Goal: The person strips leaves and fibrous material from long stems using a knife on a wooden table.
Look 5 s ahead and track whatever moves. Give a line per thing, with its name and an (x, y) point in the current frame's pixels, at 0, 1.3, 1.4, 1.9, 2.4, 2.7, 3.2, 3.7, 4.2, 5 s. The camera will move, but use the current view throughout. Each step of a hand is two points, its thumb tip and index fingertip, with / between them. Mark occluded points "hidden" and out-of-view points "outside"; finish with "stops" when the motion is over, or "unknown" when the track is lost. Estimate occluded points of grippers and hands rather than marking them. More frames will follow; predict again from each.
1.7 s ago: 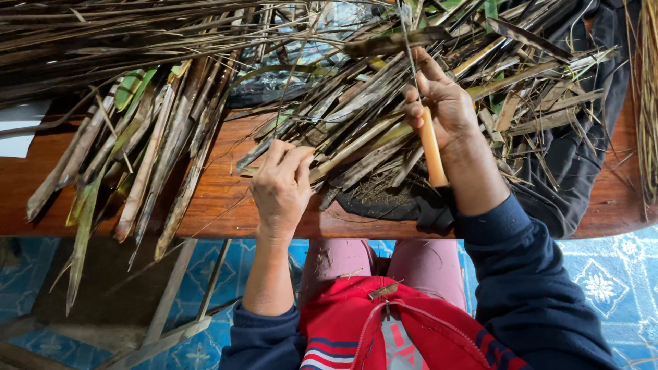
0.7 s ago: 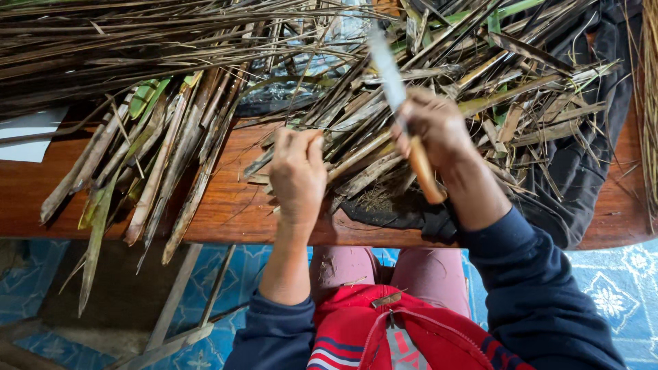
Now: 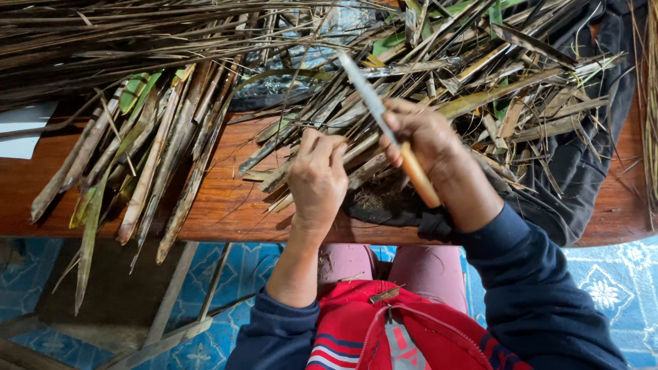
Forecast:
knife with orange handle: (394, 139) (394, 136) (367, 160) (410, 121) (364, 166) (418, 114) (397, 130) (364, 157) (364, 159) (382, 143)
thin leaf midrib stick: (350, 134) (342, 138) (337, 147) (345, 146) (343, 150) (341, 149) (340, 151) (337, 154) (335, 152) (340, 142)
left hand: (338, 144)/(343, 147) (331, 149)/(331, 146) (334, 150)/(329, 151) (327, 152)/(332, 155) (330, 152)/(333, 160) (326, 155)/(327, 163) (325, 156)/(326, 164) (325, 155)/(322, 161) (328, 154)/(328, 151) (329, 148)/(330, 150)
right hand: (386, 120)/(379, 112) (385, 118)/(375, 102) (355, 147)/(340, 119) (409, 102)/(403, 98) (354, 152)/(341, 145) (416, 95)/(411, 90) (394, 111)/(390, 109) (357, 148)/(346, 139) (353, 145)/(342, 125) (375, 125)/(365, 105)

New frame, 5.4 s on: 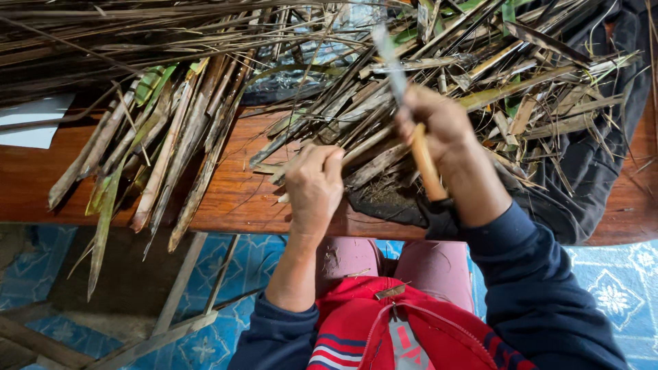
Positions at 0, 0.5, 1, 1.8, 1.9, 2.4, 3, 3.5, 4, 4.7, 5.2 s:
knife with orange handle: (410, 121) (397, 130) (423, 109) (367, 169) (368, 163) (366, 163) (389, 129) stops
thin leaf midrib stick: (352, 145) (354, 146) (340, 147) (338, 159) (342, 154) (340, 156) (340, 137) (344, 146) (343, 145) (342, 145) (426, 137)
left hand: (337, 149)/(341, 156) (340, 151)/(344, 157) (319, 151)/(327, 158) (323, 160)/(329, 168) (331, 159)/(332, 167) (329, 158)/(329, 169) (332, 143)/(329, 149) (334, 146)/(334, 152) (331, 145)/(332, 155) (336, 143)/(331, 146) (328, 175)/(330, 175)
right hand: (405, 99)/(403, 98) (387, 114)/(381, 101) (416, 88)/(411, 76) (350, 156)/(335, 134) (358, 149)/(353, 145) (355, 151)/(341, 135) (392, 104)/(390, 92) (415, 91)/(425, 105) (428, 104)/(416, 85) (382, 121)/(378, 115) (467, 122)/(458, 121)

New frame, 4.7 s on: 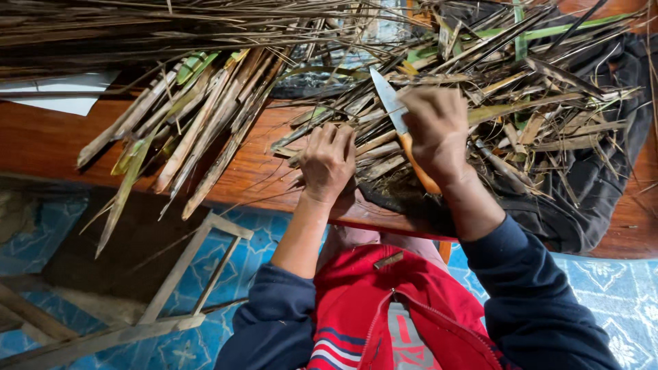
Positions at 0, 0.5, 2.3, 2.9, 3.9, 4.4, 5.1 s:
knife with orange handle: (403, 132) (403, 132) (403, 132) (403, 132) (418, 120) (434, 107) (459, 107)
thin leaf midrib stick: (360, 134) (442, 128) hidden hidden hidden hidden hidden
left hand: (355, 132)/(349, 134) (347, 150)/(349, 149) (352, 155)/(337, 137) (351, 156)/(331, 135) (352, 156)/(335, 141) (342, 128)/(330, 115) (245, 73)/(240, 63)
right hand: (401, 112)/(398, 105) (481, 117)/(473, 114) outside (615, 212)/(637, 208) (421, 137)/(421, 112) (448, 110)/(436, 105) (433, 117)/(438, 117)

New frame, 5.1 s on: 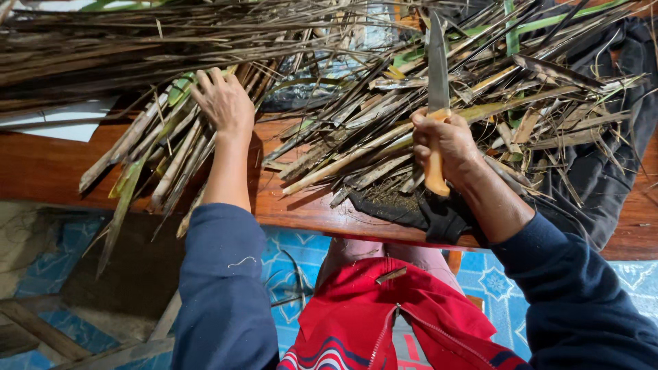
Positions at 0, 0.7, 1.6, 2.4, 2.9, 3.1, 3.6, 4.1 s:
knife with orange handle: (439, 109) (432, 117) (410, 142) (521, 92) (470, 106) (452, 113) (450, 108) (446, 119)
long green palm leaflet: hidden (261, 70) (293, 91) (499, 90) (384, 68) (388, 78) (386, 81) (393, 74)
left hand: (233, 89)/(228, 80) (258, 92)/(258, 91) (284, 140)/(300, 129) (472, 216)/(482, 196) (346, 145)/(343, 120) (355, 139)/(327, 108) (347, 141)/(338, 128) (345, 141)/(343, 138)
right hand: (413, 121)/(419, 121) (405, 126)/(406, 123) (387, 147)/(384, 139) (514, 87)/(495, 69) (451, 98)/(446, 90) (443, 99)/(426, 99) (451, 102)/(429, 88) (429, 111)/(428, 107)

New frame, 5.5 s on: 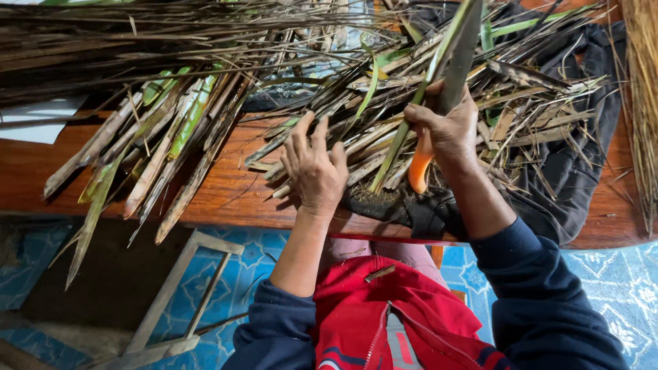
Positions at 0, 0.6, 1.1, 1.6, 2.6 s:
knife with orange handle: (442, 103) (408, 91) (405, 117) (370, 149) (355, 161)
long green palm leaflet: (424, 87) (387, 67) (370, 70) (361, 51) (393, 60)
left hand: (338, 142)/(325, 118) (361, 154)/(355, 131) (322, 139)/(335, 134) (328, 137)/(330, 133) (339, 143)/(347, 137)
right hand: (404, 106)/(430, 89) (368, 99)/(394, 86) (395, 103)/(388, 85) (365, 144)/(353, 111) (343, 145)/(330, 126)

